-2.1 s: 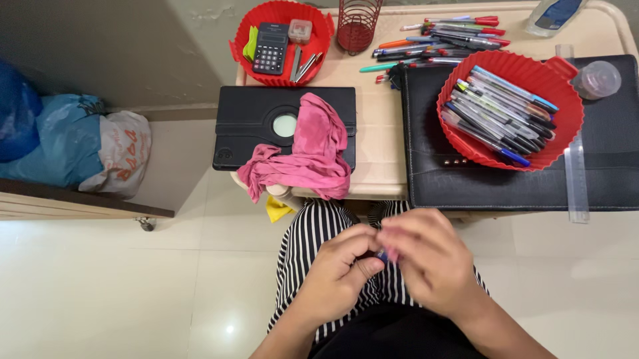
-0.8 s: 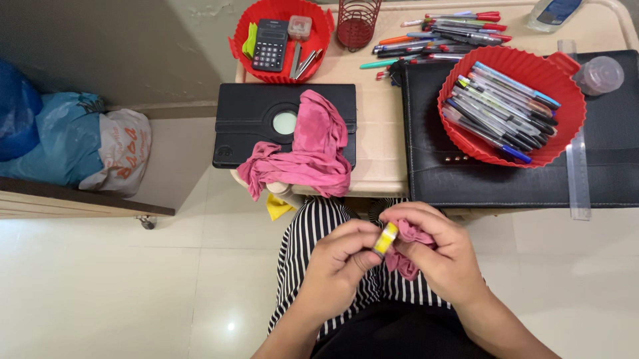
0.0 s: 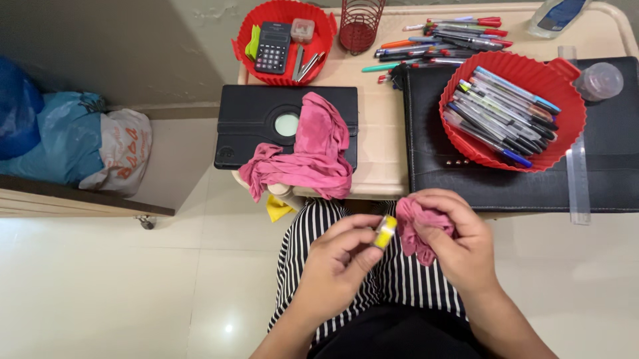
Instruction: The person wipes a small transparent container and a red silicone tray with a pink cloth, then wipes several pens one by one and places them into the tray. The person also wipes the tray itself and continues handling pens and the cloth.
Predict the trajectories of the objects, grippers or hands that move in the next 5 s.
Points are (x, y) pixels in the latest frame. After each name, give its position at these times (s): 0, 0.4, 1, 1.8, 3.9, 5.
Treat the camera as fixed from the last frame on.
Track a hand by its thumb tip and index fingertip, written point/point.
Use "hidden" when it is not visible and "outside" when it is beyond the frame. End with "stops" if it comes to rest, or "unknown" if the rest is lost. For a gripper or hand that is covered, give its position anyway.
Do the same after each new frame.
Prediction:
small tape roll: (385, 232) (375, 231) (352, 186) (274, 47) (264, 75) (264, 75)
small pink cloth: (419, 227) (383, 258) (412, 192) (424, 193) (598, 126) (396, 233)
round transparent container: (600, 82) (600, 82) (600, 82) (600, 82) (571, 101) (389, 235)
left hand: (377, 253)/(380, 243) (392, 264)/(355, 227) (356, 209)/(350, 174) (271, 56)/(261, 44) (368, 90)/(378, 80) (362, 199)/(401, 204)
right hand: (423, 220)/(419, 203) (400, 261)/(378, 248) (420, 195)/(407, 179) (432, 195)/(423, 187) (541, 150)/(559, 97) (409, 246)/(391, 230)

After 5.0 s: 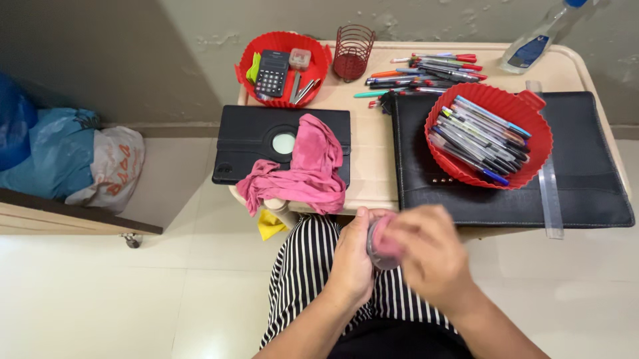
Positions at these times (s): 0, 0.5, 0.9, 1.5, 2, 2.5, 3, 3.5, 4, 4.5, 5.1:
small pink cloth: (387, 239) (367, 268) (395, 239) (385, 262) (422, 249) (395, 240) (404, 246) (402, 250) (414, 250) (410, 246) (386, 255)
round transparent container: (380, 244) (370, 240) (383, 258) (384, 256) (384, 254) (374, 255) (375, 255) (375, 247) (379, 247) (378, 249) (369, 242)
left hand: (357, 209)/(392, 216) (342, 211)/(382, 220) (348, 225)/(397, 233) (400, 264)/(398, 224) (401, 264)/(395, 229) (397, 254)/(379, 237) (403, 261)/(379, 239) (391, 257)/(385, 232) (396, 257)/(378, 235) (392, 256)/(377, 237) (379, 250)/(369, 230)
right hand: (399, 253)/(383, 236) (395, 264)/(379, 255) (399, 256)/(391, 242) (405, 257)/(398, 245) (413, 244)/(406, 231) (408, 250)/(398, 236) (410, 255)/(407, 246) (412, 260)/(403, 240) (412, 234)/(401, 225) (414, 242)/(401, 228) (404, 257)/(395, 244)

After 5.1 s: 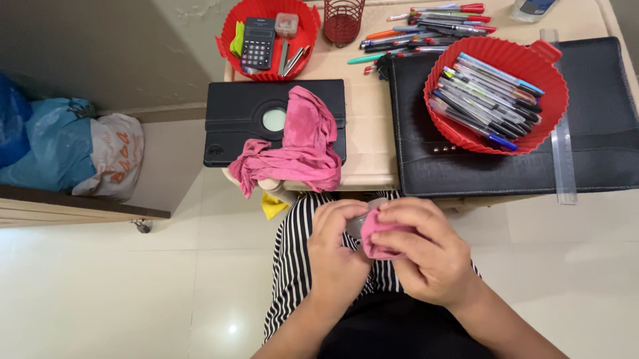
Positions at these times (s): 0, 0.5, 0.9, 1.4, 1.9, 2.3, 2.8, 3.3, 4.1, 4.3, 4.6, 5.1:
small pink cloth: (380, 235) (392, 219) (401, 207) (369, 220) (380, 217) (395, 216) (402, 220) (374, 208) (367, 203) (364, 168) (371, 160) (407, 141)
round transparent container: (363, 221) (359, 222) (368, 230) (356, 233) (357, 226) (363, 231) (361, 217) (357, 229) (353, 209) (368, 209) (361, 185) (279, 57)
left hand: (375, 229)/(361, 210) (372, 233)/(356, 213) (376, 234)/(361, 218) (373, 229)/(356, 219) (374, 229)/(362, 211) (380, 232)/(360, 216) (370, 226)/(354, 197) (328, 203)/(366, 199) (331, 190)/(363, 184) (356, 181)/(380, 181) (369, 190)/(371, 171) (292, 75)/(270, 40)
right hand: (400, 235)/(388, 223) (389, 240)/(377, 233) (400, 226)/(384, 212) (380, 226)/(385, 206) (389, 222)/(389, 208) (392, 217)/(385, 205) (397, 209)/(386, 196) (368, 228)/(363, 211) (368, 208)/(367, 198) (374, 179)/(370, 167) (383, 163)/(375, 154) (406, 140)/(401, 136)

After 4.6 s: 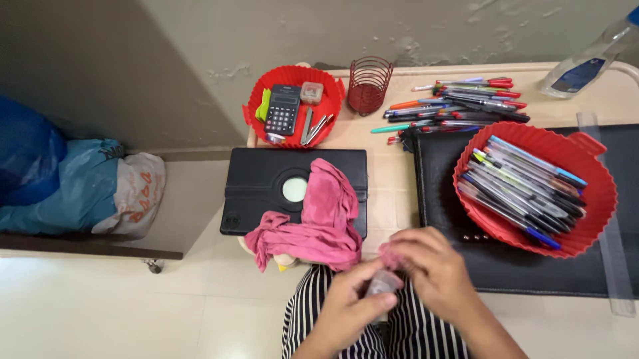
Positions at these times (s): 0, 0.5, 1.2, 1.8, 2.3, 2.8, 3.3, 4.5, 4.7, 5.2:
small pink cloth: (391, 257) (429, 229) (430, 236) (429, 237) (430, 237) (429, 236) (429, 234) (431, 227) (433, 226) (450, 239)
round transparent container: (380, 288) (300, 142) (314, 87) (319, 87) (323, 87) (316, 92) stops
small square clear box: (312, 93) (312, 93) (312, 93) (312, 93) (312, 93) (318, 84) (324, 76) (317, 82) stops
left hand: (389, 295)/(391, 269) (313, 156)/(293, 123) (323, 95)/(299, 78) (302, 84)/(288, 69) (327, 98)/(315, 74) (311, 94)/(299, 84) (326, 85)/(312, 70) (321, 127)/(305, 112) (317, 126)/(301, 112) (395, 158)/(383, 143)
right hand: (404, 261)/(396, 251) (427, 228)/(422, 222) (429, 236)/(426, 227) (426, 236)/(426, 229) (428, 236)/(428, 228) (428, 236)/(426, 228) (427, 236)/(426, 226) (428, 228)/(427, 219) (430, 229)/(428, 218) (459, 240)/(454, 228)

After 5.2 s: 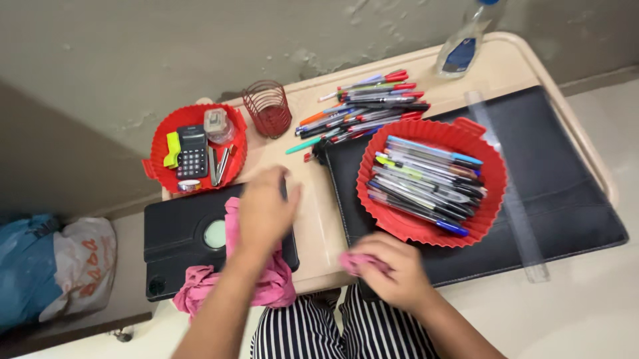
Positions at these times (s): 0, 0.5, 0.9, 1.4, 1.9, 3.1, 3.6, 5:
small pink cloth: (361, 263) (545, 273) (541, 268) (577, 259) (558, 254) (505, 328) (565, 270) hidden
transparent ruler: (509, 189) (509, 189) (511, 185) (519, 171) (506, 177) (507, 155) stops
left hand: (298, 188)/(284, 175) (374, 316)/(362, 302) (376, 352)/(366, 340) (355, 343)/(345, 331) (287, 309)/(267, 282) outside outside (399, 232)/(398, 248)
right hand: (371, 261)/(362, 251) (518, 275)/(555, 255) (522, 274)/(545, 244) (546, 255)/(555, 244) (530, 251)/(548, 239) (484, 301)/(489, 291) (540, 249)/(551, 246) (502, 166)/(508, 165)

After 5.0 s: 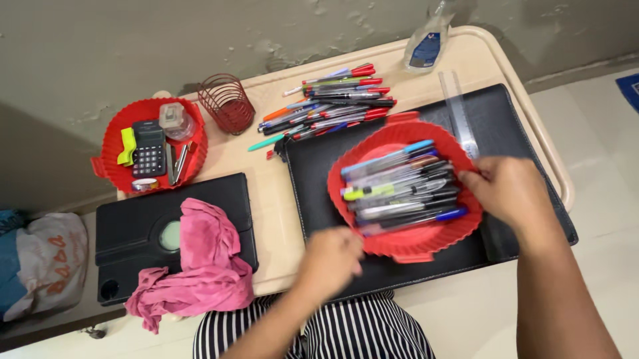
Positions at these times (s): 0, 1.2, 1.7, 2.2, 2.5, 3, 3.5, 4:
small pink cloth: hidden (529, 284) (472, 242) hidden hidden hidden hidden hidden
red silicone tray: (404, 189) (408, 202) stops
large bunch of pens: (401, 188) (418, 191) (380, 164) (311, 221) (262, 252) (252, 252) (257, 244) (249, 250)
small bunch of pens: hidden hidden (416, 212) (389, 202) (392, 206) (275, 237) (279, 235) (263, 240)
left hand: (358, 238)/(358, 252) (416, 205)/(416, 177) (400, 181)/(370, 141) (323, 233)/(322, 196) (272, 259)/(279, 233) (264, 245)/(260, 234) (265, 236)/(256, 228) (256, 245)/(258, 229)
right hand: (460, 172)/(467, 169) (536, 255)/(537, 250) (472, 226)/(469, 208) (398, 211)/(386, 199) (406, 209)/(395, 200) (284, 248)/(284, 245) (284, 240)/(287, 237) (271, 254)/(265, 249)

